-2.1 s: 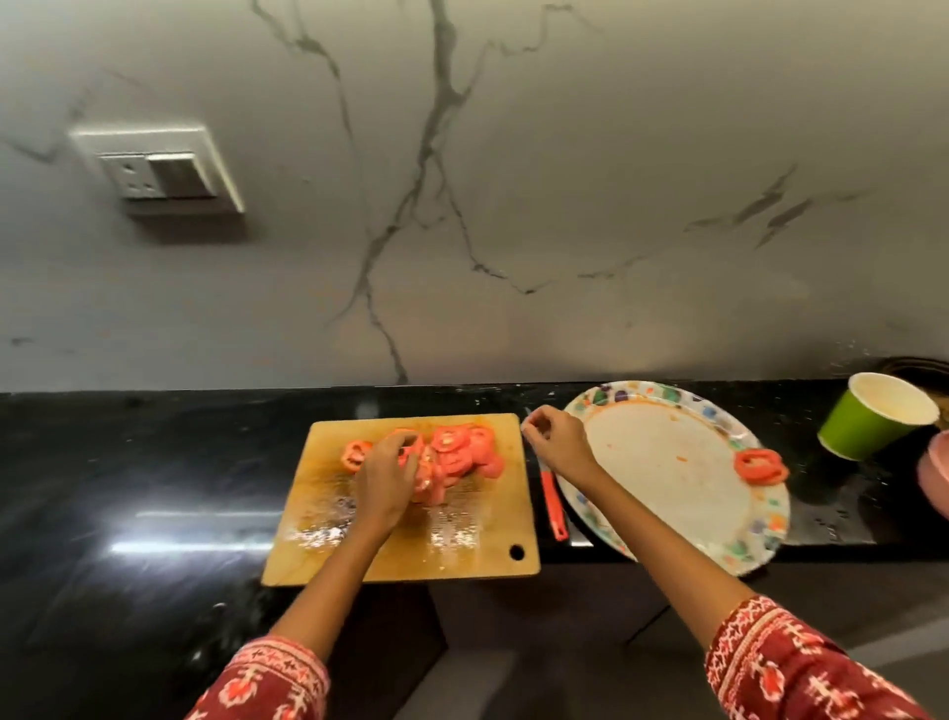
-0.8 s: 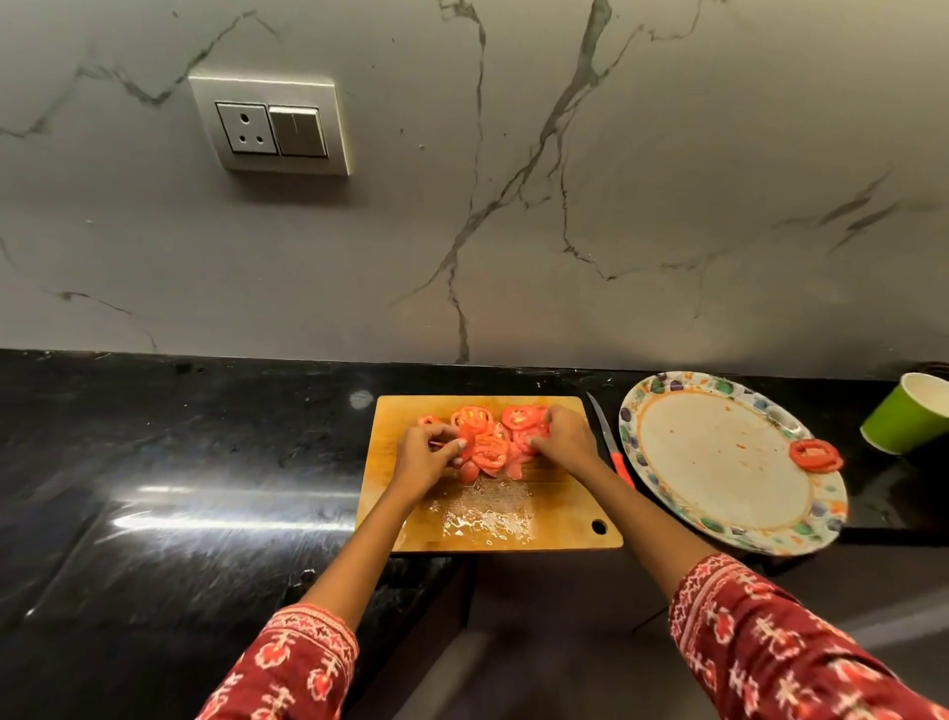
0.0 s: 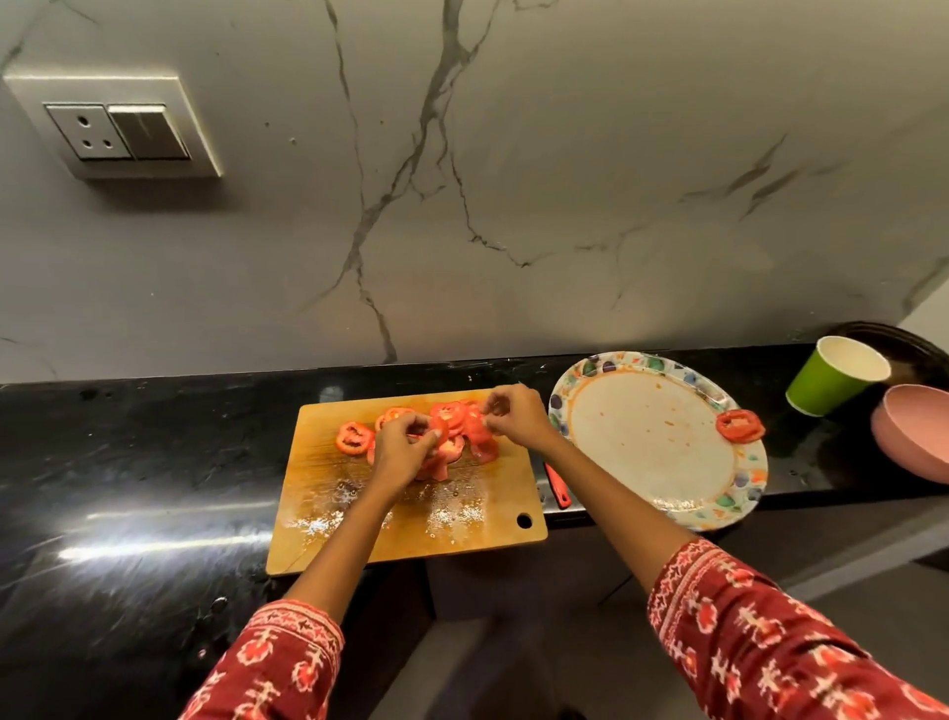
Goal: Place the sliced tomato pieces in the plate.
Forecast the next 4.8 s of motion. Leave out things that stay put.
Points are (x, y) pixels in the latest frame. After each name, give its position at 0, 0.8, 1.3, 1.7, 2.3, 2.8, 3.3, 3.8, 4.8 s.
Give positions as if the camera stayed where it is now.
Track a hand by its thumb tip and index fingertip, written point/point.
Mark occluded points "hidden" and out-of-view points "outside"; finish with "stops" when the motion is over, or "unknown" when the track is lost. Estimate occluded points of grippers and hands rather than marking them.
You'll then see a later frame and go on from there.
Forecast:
tomato slice: (477, 425) (687, 414) (739, 422) (749, 423) hidden hidden hidden hidden hidden
small tomato slice: (432, 430) (571, 419) (669, 429) (698, 415) (713, 429) (723, 421) stops
tomato slice: hidden hidden hidden hidden hidden hidden (452, 416) (440, 413) (387, 403)
left hand: (437, 431)/(437, 424) (581, 417)/(580, 408) (679, 426)/(675, 413) (707, 409)/(703, 394) (729, 434)/(709, 412) (605, 409)/(600, 395) (371, 452)/(369, 435) (328, 438)/(327, 423) (373, 422)/(377, 417)
right hand: (488, 422)/(484, 417) (694, 407)/(693, 399) (752, 418)/(751, 411) (730, 398)/(727, 391) (742, 412)/(744, 411) (669, 386)/(675, 391) (489, 410)/(494, 401) (449, 414)/(453, 401) (405, 395)/(402, 386)

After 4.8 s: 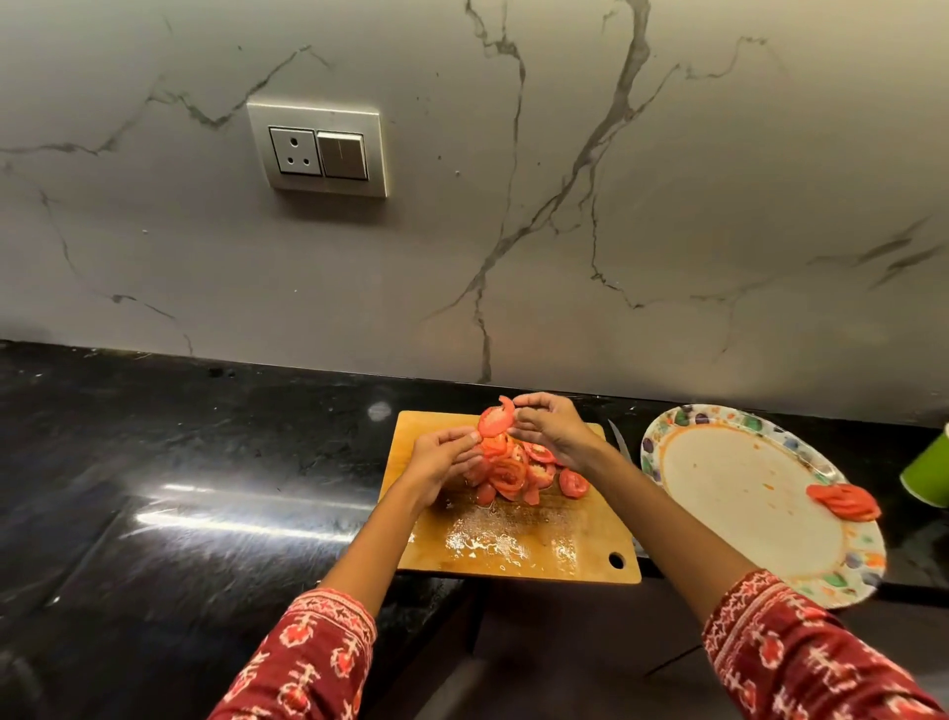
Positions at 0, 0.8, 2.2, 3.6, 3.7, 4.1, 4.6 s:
tomato slice: (495, 420) (435, 426) (709, 474) (824, 489) (824, 489) hidden hidden
tomato slice: (540, 450) (539, 444) (819, 485) (840, 465) (835, 471) (809, 493) (812, 495)
left hand: (479, 437)/(479, 432) (430, 427)/(432, 419) (700, 459)/(711, 457) (797, 461)/(802, 441) (785, 479)/(792, 455) (819, 510)/(800, 474) (830, 514)/(815, 468)
right hand: (512, 415)/(510, 406) (541, 436)/(532, 418) (843, 490)/(846, 486) (856, 464)/(856, 454) (854, 469)/(859, 460) (839, 480)/(845, 483) (839, 514)/(826, 477)

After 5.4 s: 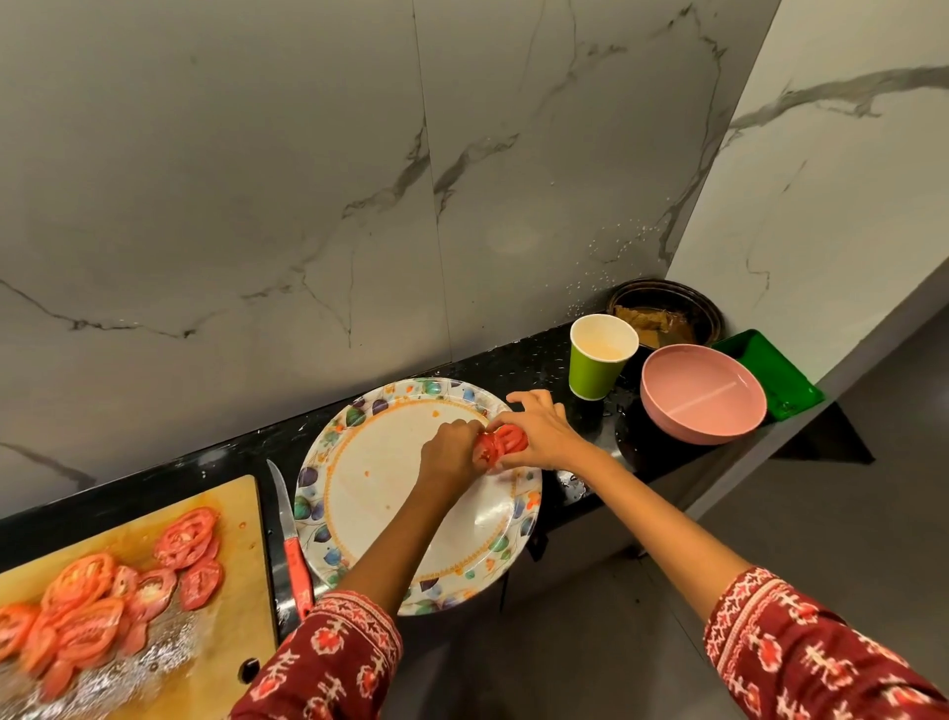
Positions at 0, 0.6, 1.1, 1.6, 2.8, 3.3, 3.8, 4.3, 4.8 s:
tomato slice: hidden hidden (468, 461) (464, 451) (493, 441) (489, 444) (488, 447) (479, 448) (475, 457)
tomato slice: (491, 447) (488, 448) (480, 445) hidden (530, 404) (522, 409) (507, 414) (511, 409) (481, 433)
left hand: (498, 453)/(482, 424) (500, 473)/(484, 420) (461, 454)/(463, 445) (446, 437)/(455, 432) (487, 421)/(487, 406) (495, 444)/(485, 420) (486, 455)/(474, 425) (474, 449)/(465, 431) (445, 457)/(442, 432)
right hand: (491, 466)/(487, 426) (508, 435)/(508, 407) (480, 448)/(489, 433) (488, 403)/(490, 405) (521, 411)/(529, 410) (514, 417)/(520, 412) (498, 417)/(503, 413) (506, 415)/(504, 407) (485, 431)/(480, 419)

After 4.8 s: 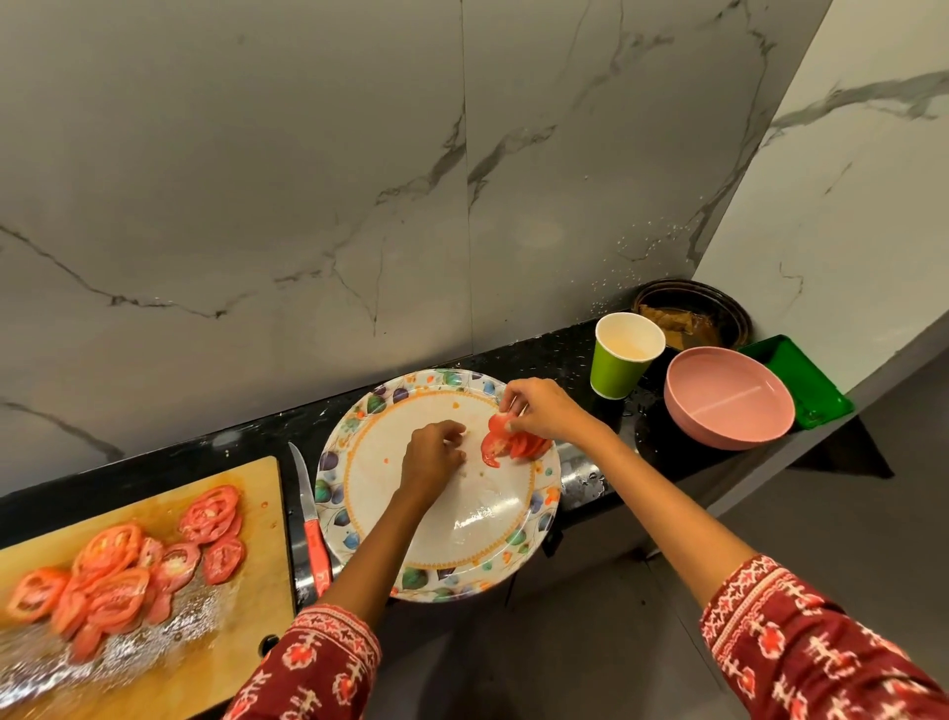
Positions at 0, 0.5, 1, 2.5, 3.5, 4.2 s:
left hand: (464, 448)/(461, 424) (496, 458)/(482, 432) (503, 457)/(484, 430) (504, 453)/(491, 419) (212, 549)/(208, 519) outside
right hand: (505, 424)/(500, 412) (509, 408)/(499, 407) (540, 408)/(525, 407) (519, 451)/(506, 406) (305, 492)/(300, 473) (204, 528)/(234, 496)

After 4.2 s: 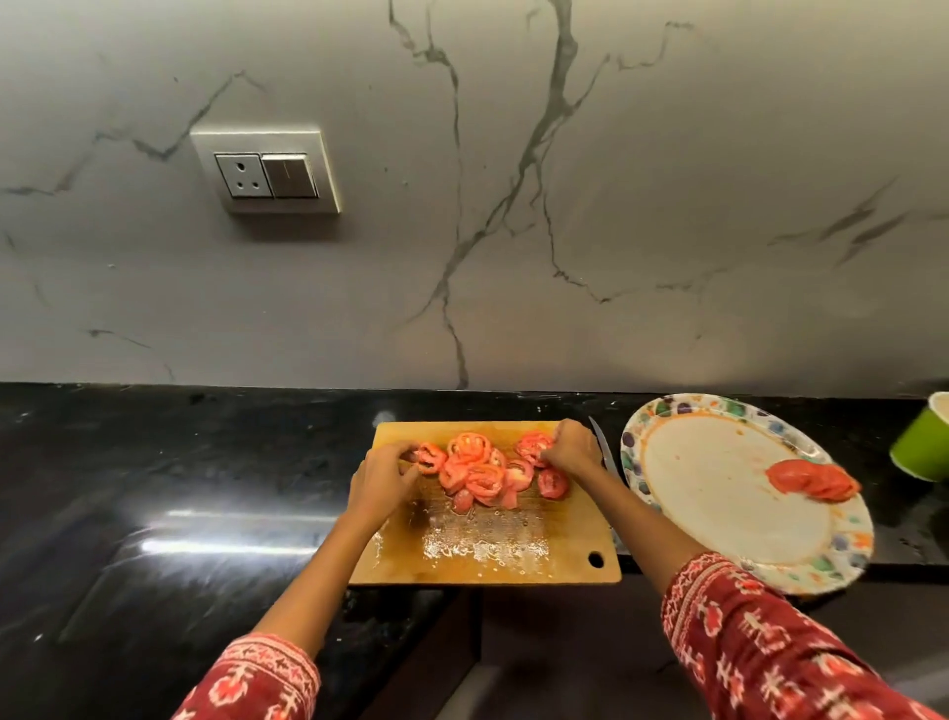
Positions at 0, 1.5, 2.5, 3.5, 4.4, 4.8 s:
thin tomato slice: (535, 445) (704, 437) (794, 470) (782, 477) stops
left hand: (417, 464)/(420, 443) (595, 454)/(602, 437) (795, 486)/(781, 442) (746, 452)/(744, 431) (803, 492)/(782, 443) (750, 464)/(741, 437)
right hand: (538, 455)/(556, 441) (717, 434)/(709, 431) (822, 456)/(823, 450) (796, 456)/(784, 443) (838, 468)/(831, 453) (815, 457)/(808, 447)

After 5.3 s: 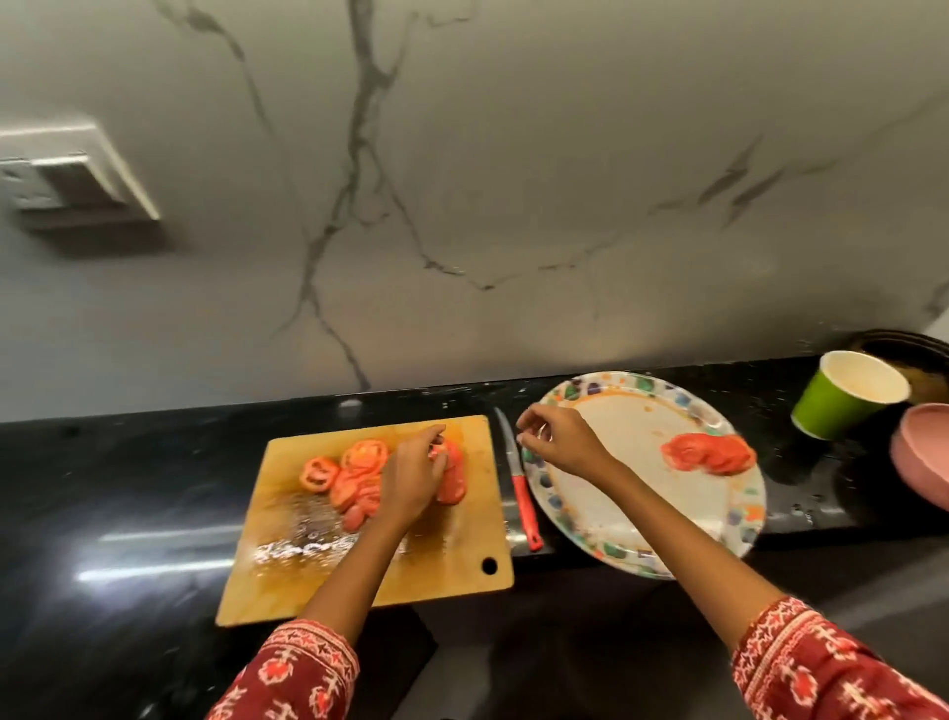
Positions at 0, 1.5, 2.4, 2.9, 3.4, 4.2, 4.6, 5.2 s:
tomato ring slice: (365, 456) (341, 454) (348, 451) (352, 447) (415, 426) (596, 426) (629, 424) (651, 447)
tomato slice: (418, 456) (418, 456) (420, 455) (417, 447) (474, 417) (665, 440) (657, 450) (657, 450)
left hand: (442, 447)/(438, 420) (330, 454)/(332, 435) (338, 444)/(345, 435) (342, 439)/(349, 432) (412, 414)/(417, 410) (598, 414)/(599, 411) (631, 412)/(632, 412) (664, 453)/(645, 410)
right hand: (519, 436)/(519, 430) (338, 436)/(332, 422) (429, 451)/(427, 445) (413, 443)/(418, 433) (470, 411)/(474, 403) (674, 428)/(666, 423) (659, 413)/(661, 408) (689, 403)/(693, 406)

